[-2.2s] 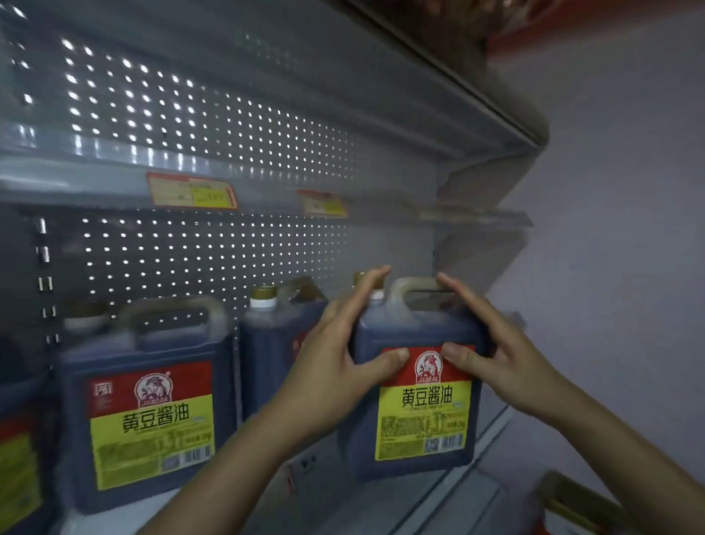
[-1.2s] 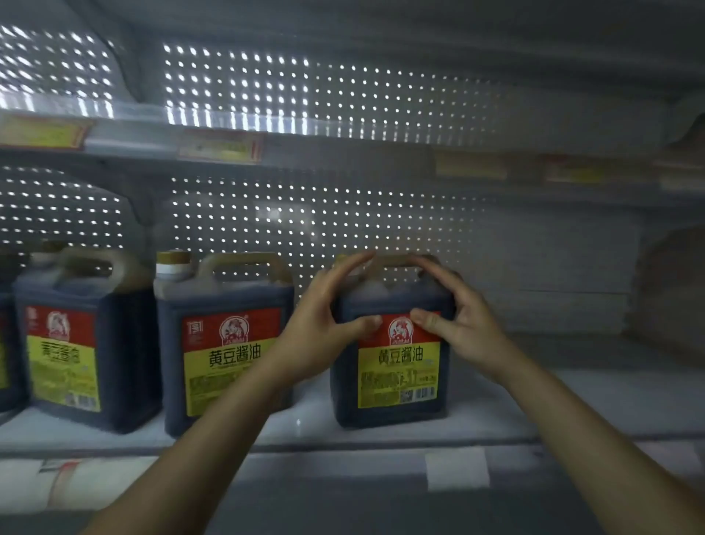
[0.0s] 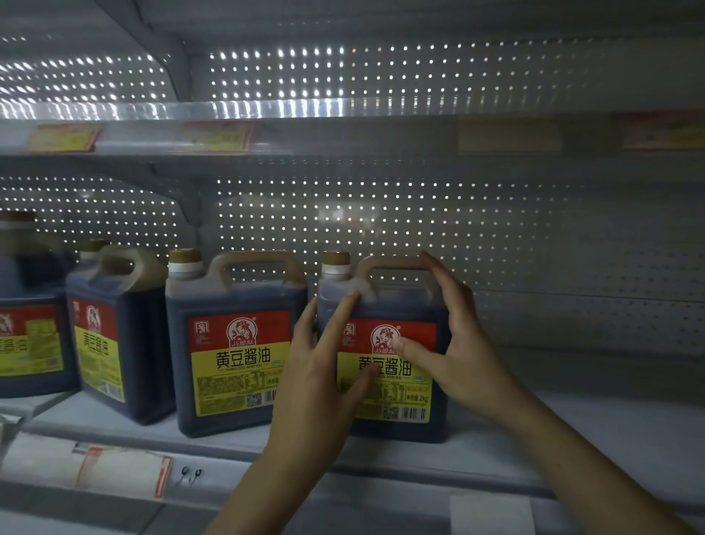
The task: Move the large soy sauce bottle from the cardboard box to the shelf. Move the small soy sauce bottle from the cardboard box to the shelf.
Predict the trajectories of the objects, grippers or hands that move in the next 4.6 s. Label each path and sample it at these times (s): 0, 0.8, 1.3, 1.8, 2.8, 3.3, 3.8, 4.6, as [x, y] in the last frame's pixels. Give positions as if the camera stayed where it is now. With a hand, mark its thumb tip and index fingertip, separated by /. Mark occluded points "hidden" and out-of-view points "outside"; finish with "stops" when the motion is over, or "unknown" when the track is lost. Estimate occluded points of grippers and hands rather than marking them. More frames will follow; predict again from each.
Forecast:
left hand: [379, 363]/[354, 289] [347, 359]/[352, 321] outside unknown
right hand: [397, 340]/[426, 256] [403, 342]/[425, 263] outside unknown

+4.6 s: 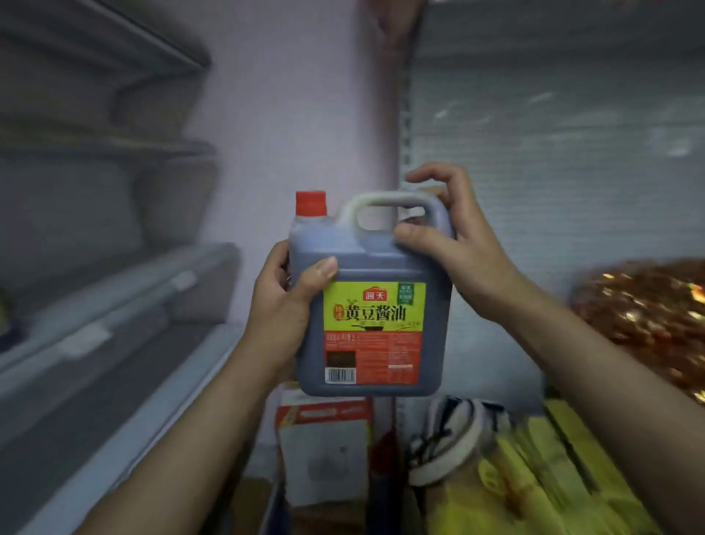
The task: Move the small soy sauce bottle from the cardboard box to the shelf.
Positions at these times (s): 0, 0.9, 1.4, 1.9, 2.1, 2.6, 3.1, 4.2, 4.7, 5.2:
red-capped soy sauce jug: [371, 298] [70, 255] [87, 246] [72, 259] [72, 259] [58, 267] [60, 265] [61, 271] stops
left hand: [338, 270]/[325, 251] [29, 226]/outside [70, 230]/[51, 200] [62, 244]/[43, 214] [59, 247]/[38, 215] [47, 253]/[22, 219] [65, 257]/[37, 216] [90, 269]/[78, 243] [261, 315]/[266, 297] [492, 503]/[491, 490]
right hand: [400, 231]/[411, 184] [82, 238]/[94, 177] [91, 227]/[83, 182] [77, 247]/[64, 205] [80, 245]/[70, 202] [68, 250]/[62, 205] [69, 249]/[61, 206] [115, 267]/[100, 234] [308, 317]/[302, 304] outside

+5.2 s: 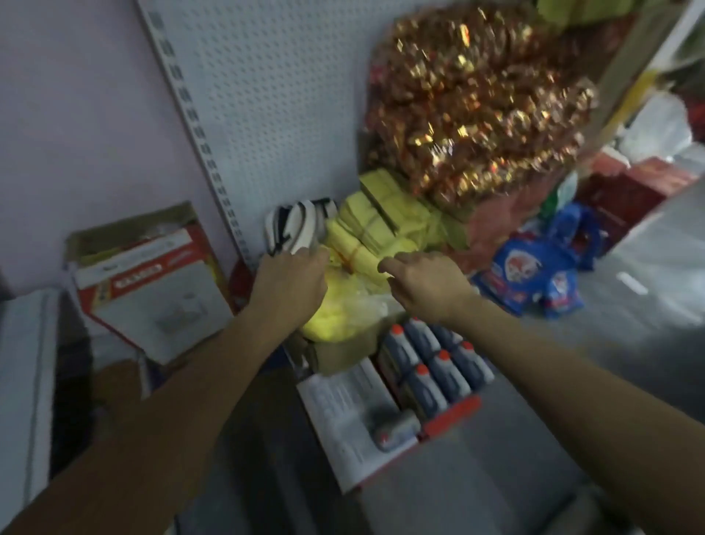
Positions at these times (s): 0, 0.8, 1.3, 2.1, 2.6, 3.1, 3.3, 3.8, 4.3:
red-capped soy sauce jug: [397, 430] [397, 430] [393, 429] [394, 415] [362, 203] hidden hidden hidden outside
left hand: [322, 268]/[320, 260] [382, 432]/[390, 401] [389, 455]/[383, 418] [381, 429]/[382, 391] [354, 233]/[324, 143] unknown
right hand: [392, 280]/[385, 268] [426, 446]/[419, 429] [409, 433]/[404, 426] [398, 433]/[408, 405] [383, 223]/[405, 134] unknown

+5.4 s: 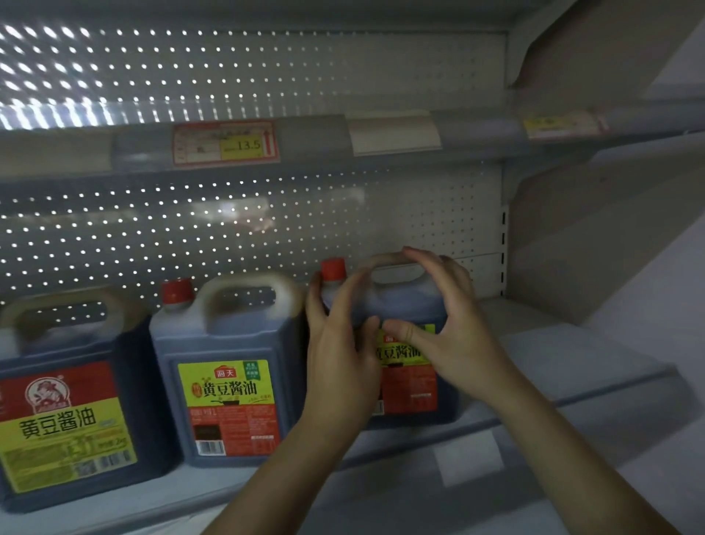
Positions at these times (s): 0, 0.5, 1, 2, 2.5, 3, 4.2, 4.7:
left hand: [372, 317]/[375, 266] [390, 328]/[381, 254] [382, 326]/[391, 268] unknown
right hand: [388, 323]/[406, 253] [402, 327]/[407, 254] [433, 343]/[433, 284] unknown

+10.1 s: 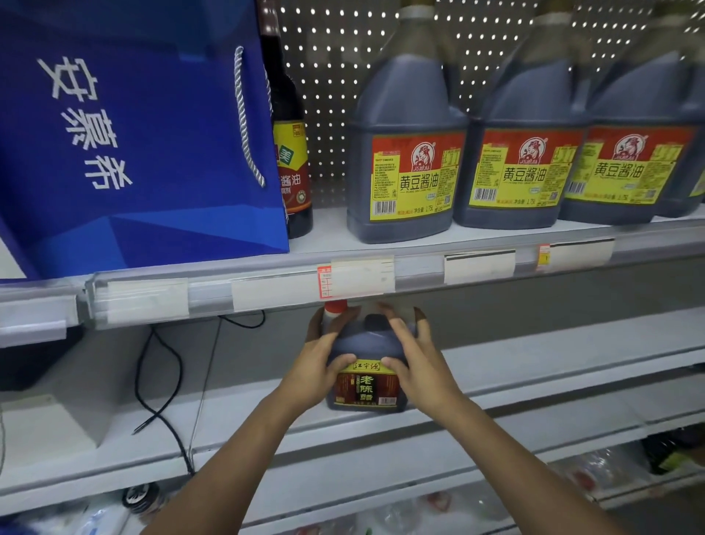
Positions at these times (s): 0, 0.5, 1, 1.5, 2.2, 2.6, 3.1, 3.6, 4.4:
left hand: [353, 351]/[354, 311] [351, 347]/[353, 304] [367, 390]/[366, 347] outside outside unknown
right hand: [385, 352]/[389, 313] [386, 347]/[387, 302] [430, 383]/[420, 336] outside outside unknown

